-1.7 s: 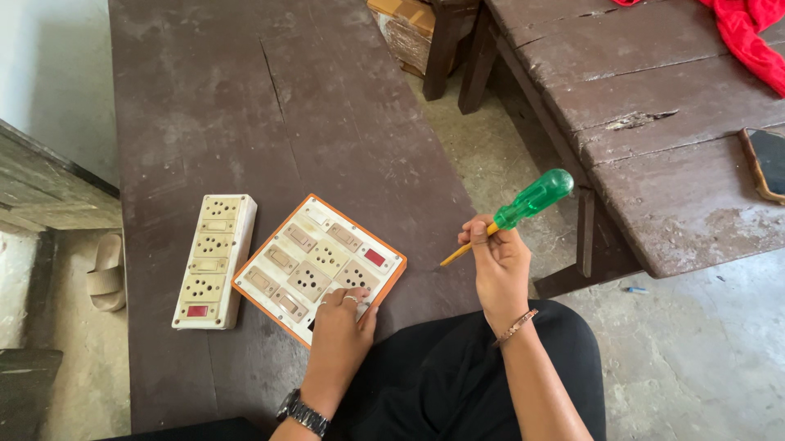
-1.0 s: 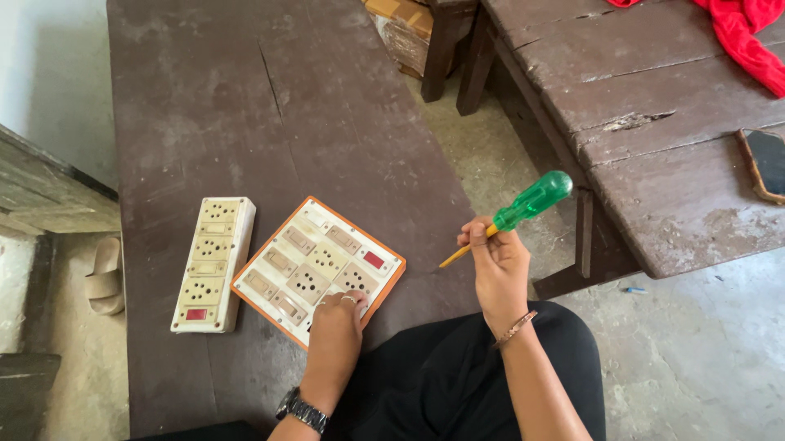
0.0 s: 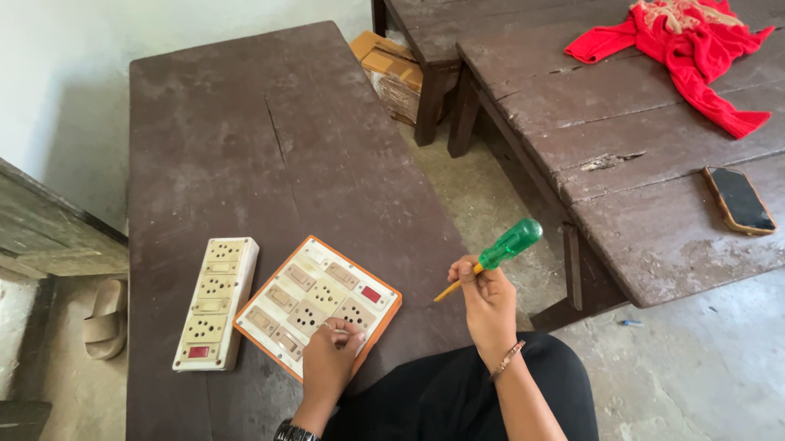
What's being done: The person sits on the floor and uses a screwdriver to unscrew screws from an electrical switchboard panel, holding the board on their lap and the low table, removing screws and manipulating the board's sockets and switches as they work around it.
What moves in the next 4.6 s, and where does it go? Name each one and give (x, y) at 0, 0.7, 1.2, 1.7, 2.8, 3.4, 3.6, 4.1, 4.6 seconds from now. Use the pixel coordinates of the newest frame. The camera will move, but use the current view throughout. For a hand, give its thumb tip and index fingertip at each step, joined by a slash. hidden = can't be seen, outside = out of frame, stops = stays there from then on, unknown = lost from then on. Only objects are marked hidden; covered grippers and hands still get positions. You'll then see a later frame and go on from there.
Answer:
left hand: (360, 335)/(353, 333) (364, 337)/(355, 336) (363, 341)/(356, 342) (363, 356)/(358, 344) (367, 344)/(365, 339) stops
right hand: (463, 266)/(458, 267) (462, 267)/(455, 268) (451, 275)/(449, 273) (453, 277)/(452, 275) (448, 272)/(446, 271) stops

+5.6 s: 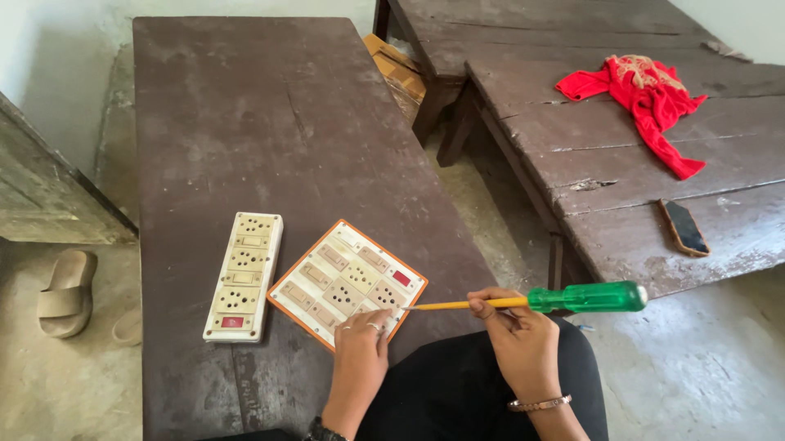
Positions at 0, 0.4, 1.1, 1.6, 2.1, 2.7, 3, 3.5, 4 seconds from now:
green-handled screwdriver with yellow shaft: (537, 300) (525, 307) (524, 313) (521, 316) (520, 314) (510, 318) (503, 308) (481, 295) (462, 292)
left hand: (385, 332)/(387, 310) (394, 340)/(388, 317) (401, 324)/(394, 315) (403, 320)/(395, 311) (401, 323)/(393, 309) (402, 322)/(391, 305) (403, 322)/(392, 305) (413, 324)/(402, 299) (419, 322)/(416, 314)
right hand: (479, 303)/(478, 296) (471, 313)/(470, 310) (471, 314)/(470, 309) (469, 316)/(468, 312) (467, 312)/(467, 306) (460, 312)/(460, 310) (455, 309)/(458, 303) (448, 309)/(448, 301) (451, 322)/(443, 302)

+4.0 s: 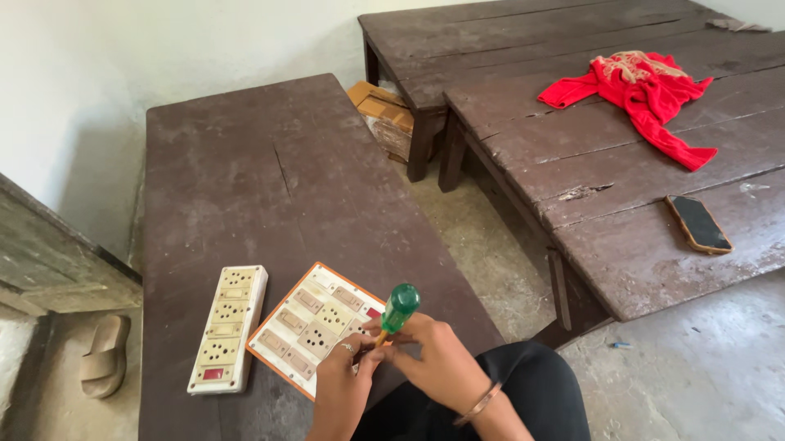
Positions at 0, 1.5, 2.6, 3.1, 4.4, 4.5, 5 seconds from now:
green-handled screwdriver with yellow shaft: (392, 318) (437, 376) (366, 321) (390, 327) (442, 377) (438, 378) (431, 375)
left hand: (377, 351)/(375, 342) (371, 354)/(365, 345) (365, 347)/(366, 338) (366, 345)/(368, 325) (364, 361)/(367, 339) stops
right hand: (381, 350)/(374, 330) (408, 364)/(403, 363) (364, 349)/(365, 329) (391, 340)/(375, 327) (423, 378)/(417, 370) (421, 379)/(414, 370) (421, 378)/(408, 367)

